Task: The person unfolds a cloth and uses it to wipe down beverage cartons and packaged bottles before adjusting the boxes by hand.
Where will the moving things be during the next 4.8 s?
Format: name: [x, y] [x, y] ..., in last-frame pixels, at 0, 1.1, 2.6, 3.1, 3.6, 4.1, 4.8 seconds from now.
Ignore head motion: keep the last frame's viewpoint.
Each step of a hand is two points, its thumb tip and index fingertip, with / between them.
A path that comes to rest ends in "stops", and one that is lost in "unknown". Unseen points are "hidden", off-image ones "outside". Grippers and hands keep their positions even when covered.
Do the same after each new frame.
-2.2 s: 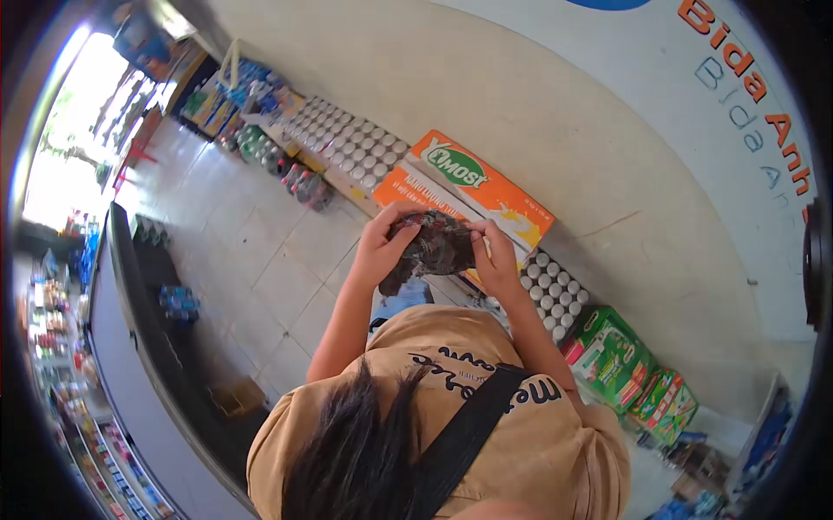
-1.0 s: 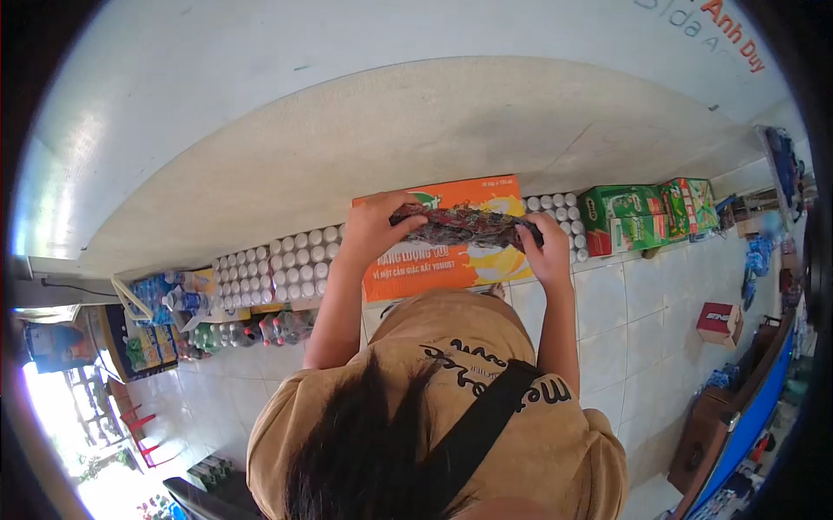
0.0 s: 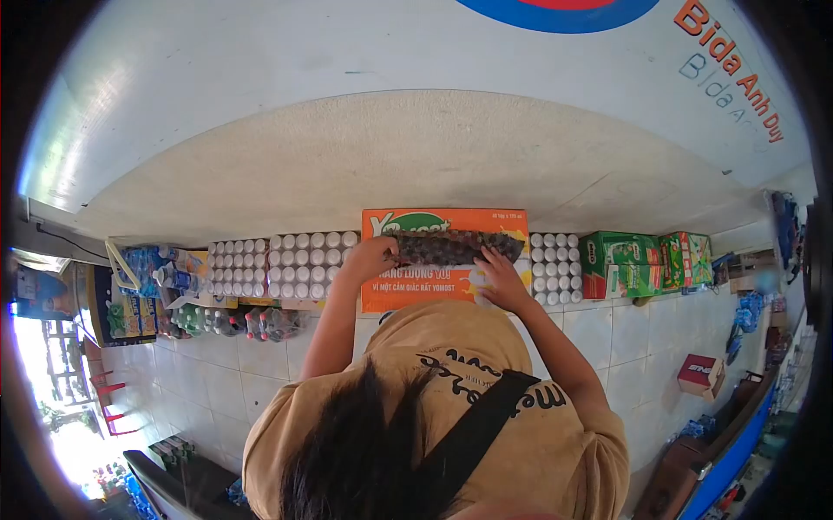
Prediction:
dark patterned cloth: [449, 247] [456, 245] [452, 215] [443, 261] [439, 277] [451, 264] [454, 266]
left hand: [393, 262]/[393, 253] [450, 241]/[457, 215] [367, 179]/[371, 163] [377, 292]/[379, 284] [382, 300]/[384, 295] [398, 239]/[393, 235] [397, 234]/[393, 223]
right hand: [481, 288]/[477, 263] [472, 253]/[473, 243] [543, 221]/[547, 210] [510, 316]/[510, 306] [499, 341]/[497, 330] [513, 282]/[518, 282] [513, 255]/[519, 258]

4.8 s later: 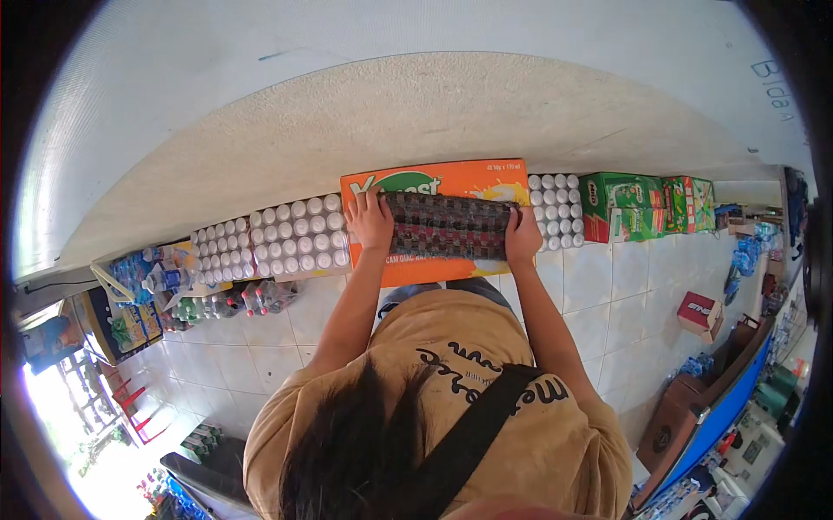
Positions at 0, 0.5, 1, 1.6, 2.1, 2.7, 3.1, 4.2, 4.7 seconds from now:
left hand: [382, 200]/[376, 189] [395, 203]/[387, 183] [450, 238]/[460, 216] unknown
right hand: [513, 211]/[519, 212] [521, 215]/[527, 211] [631, 394]/[657, 343] outside unknown

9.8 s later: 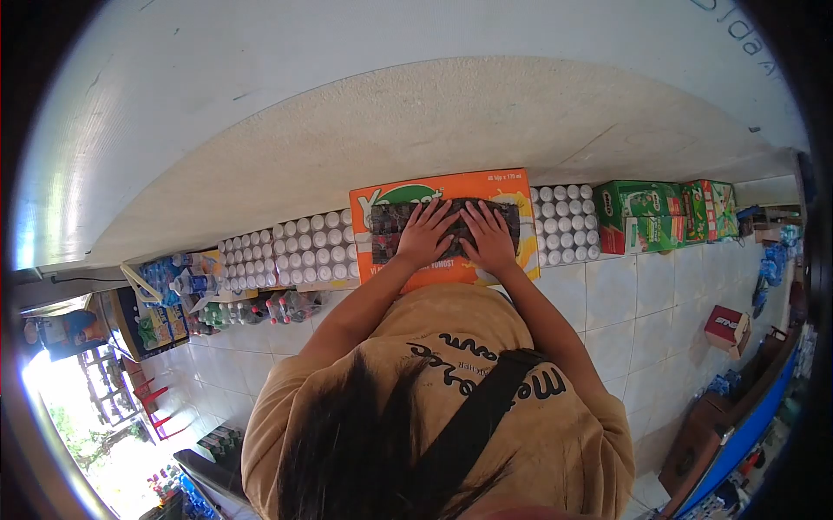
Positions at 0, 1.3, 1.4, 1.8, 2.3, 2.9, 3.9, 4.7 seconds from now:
dark patterned cloth: [449, 230] [428, 254] [421, 257] [410, 214] [484, 208] [411, 260] hidden hidden
left hand: [452, 237]/[458, 211] [429, 257]/[431, 231] [422, 263]/[424, 237] [410, 215]/[405, 191] [485, 208]/[487, 182] [399, 260]/[408, 247] [381, 230]/[367, 220] [378, 234]/[371, 223]

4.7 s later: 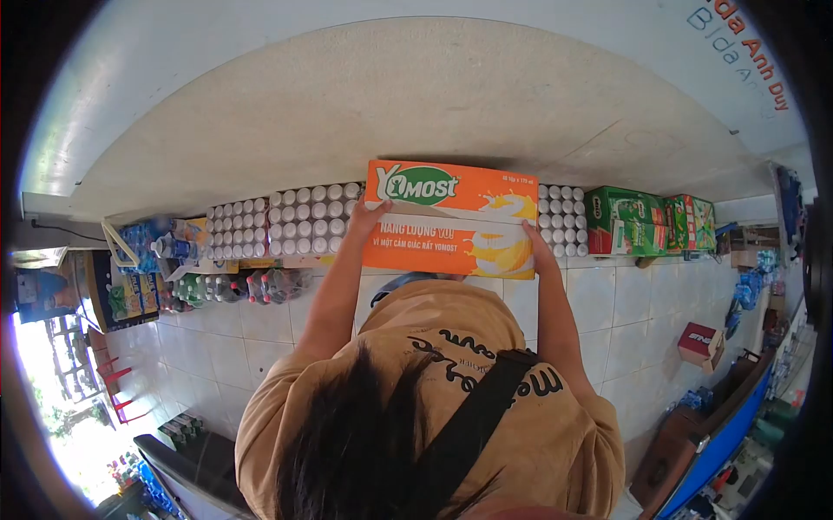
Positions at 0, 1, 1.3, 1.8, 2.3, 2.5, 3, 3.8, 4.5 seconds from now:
dark patterned cloth: hidden hidden hidden hidden hidden [478, 222] [505, 192] [514, 200] [503, 193]
orange Yomost carton: [450, 217] [449, 235] [448, 237] [466, 255] [537, 273] [551, 270] [575, 237] [582, 219] [576, 210]
left hand: [390, 202]/[382, 192] [395, 206]/[391, 191] [391, 210]/[388, 190] [404, 235]/[389, 209] [489, 249]/[472, 214] [507, 244]/[491, 210] [538, 210]/[523, 179] [539, 222]/[523, 196] [529, 210]/[516, 190]
right hand: [524, 222]/[517, 220] [520, 262]/[518, 259] [520, 264]/[517, 259] [534, 274]/[532, 266] [587, 297]/[581, 287] [599, 294]/[593, 285] [618, 265]/[610, 260] [622, 220]/[611, 220] [616, 212]/[608, 214]

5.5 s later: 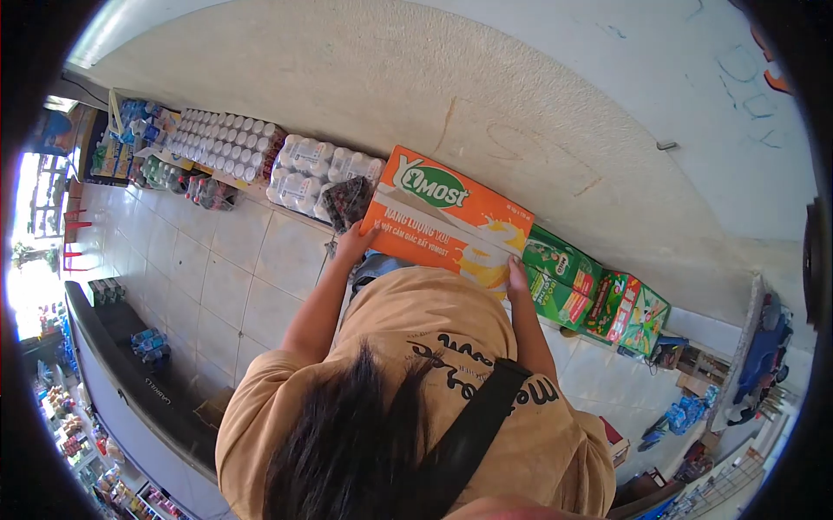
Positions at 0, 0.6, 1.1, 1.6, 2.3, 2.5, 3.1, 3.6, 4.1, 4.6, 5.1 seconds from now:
dark patterned cloth: [346, 203] [348, 207] [353, 213] [354, 216] [359, 205] [361, 202] [360, 201] [401, 227] [396, 229] [328, 254] [309, 261]
left hand: [378, 225]/[365, 222] [378, 233]/[369, 233] [381, 232]/[374, 233] [373, 241]/[367, 240] [388, 234]/[409, 211] [390, 231]/[411, 213] [388, 236]/[411, 214] [416, 206]/[429, 195] [288, 426]/[265, 434] [149, 389]/[136, 419] [100, 313]/[112, 421]
right hand: [511, 253]/[511, 251] [515, 254]/[509, 251] [509, 259]/[509, 255] [472, 264]/[497, 239] [446, 265]/[470, 235] [445, 263]/[470, 233] [443, 264]/[470, 237] [410, 241]/[422, 214] [411, 243]/[415, 214] [336, 265]/[341, 235] [315, 273]/[328, 263]

